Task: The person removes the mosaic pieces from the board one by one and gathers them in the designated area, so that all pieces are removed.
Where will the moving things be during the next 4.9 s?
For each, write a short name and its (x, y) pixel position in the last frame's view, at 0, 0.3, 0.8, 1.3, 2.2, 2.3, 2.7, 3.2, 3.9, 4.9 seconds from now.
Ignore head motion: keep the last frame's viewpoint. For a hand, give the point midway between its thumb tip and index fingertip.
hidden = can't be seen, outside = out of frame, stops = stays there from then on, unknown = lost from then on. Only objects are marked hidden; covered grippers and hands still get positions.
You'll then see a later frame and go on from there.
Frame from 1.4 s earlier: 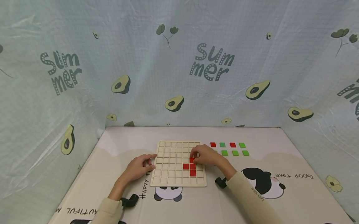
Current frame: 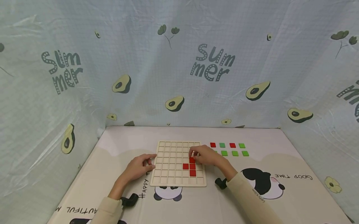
red square mosaic tile: (192, 160) (192, 160) (198, 158) (214, 159) (227, 162) stops
right hand: (189, 157) (189, 157) (195, 156) (212, 157) (225, 159) (225, 159) (225, 161) stops

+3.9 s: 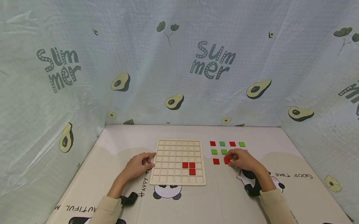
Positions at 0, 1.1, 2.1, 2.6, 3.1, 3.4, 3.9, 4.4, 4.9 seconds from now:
right hand: (224, 162) (224, 162) (224, 159) (210, 156) (187, 160) (182, 164) stops

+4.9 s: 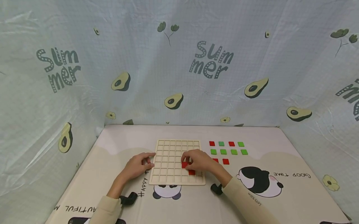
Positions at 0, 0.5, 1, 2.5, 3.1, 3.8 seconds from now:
red square mosaic tile: (185, 165) (185, 165) (188, 162) (229, 158) (238, 159) (238, 160)
right hand: (181, 166) (181, 163) (185, 161) (228, 156) (235, 157) (234, 160)

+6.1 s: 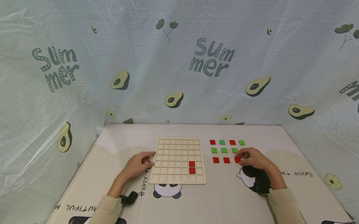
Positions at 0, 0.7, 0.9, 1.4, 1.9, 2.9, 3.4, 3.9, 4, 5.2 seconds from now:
right hand: (235, 161) (233, 158) (232, 157) (227, 155) (219, 157) (194, 162) (188, 163) (188, 164) (188, 164) (189, 161)

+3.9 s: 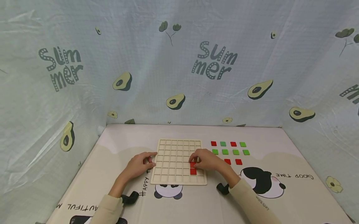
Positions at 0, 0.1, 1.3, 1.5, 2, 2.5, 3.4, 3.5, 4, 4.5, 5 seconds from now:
red square mosaic tile: (193, 165) (193, 165) (193, 164) (196, 163) (214, 158) (236, 156) (250, 161) stops
right hand: (190, 165) (190, 165) (191, 162) (193, 160) (212, 155) (232, 154) (247, 159) (247, 159) (247, 162) stops

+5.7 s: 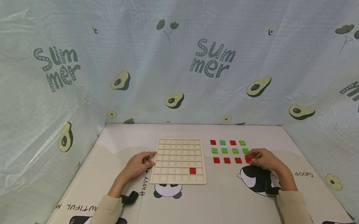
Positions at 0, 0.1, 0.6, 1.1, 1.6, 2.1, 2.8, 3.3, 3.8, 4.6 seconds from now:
right hand: (245, 160) (245, 160) (245, 159) (241, 155) (234, 154) (224, 156) (210, 158) (201, 161) (193, 164) (189, 170)

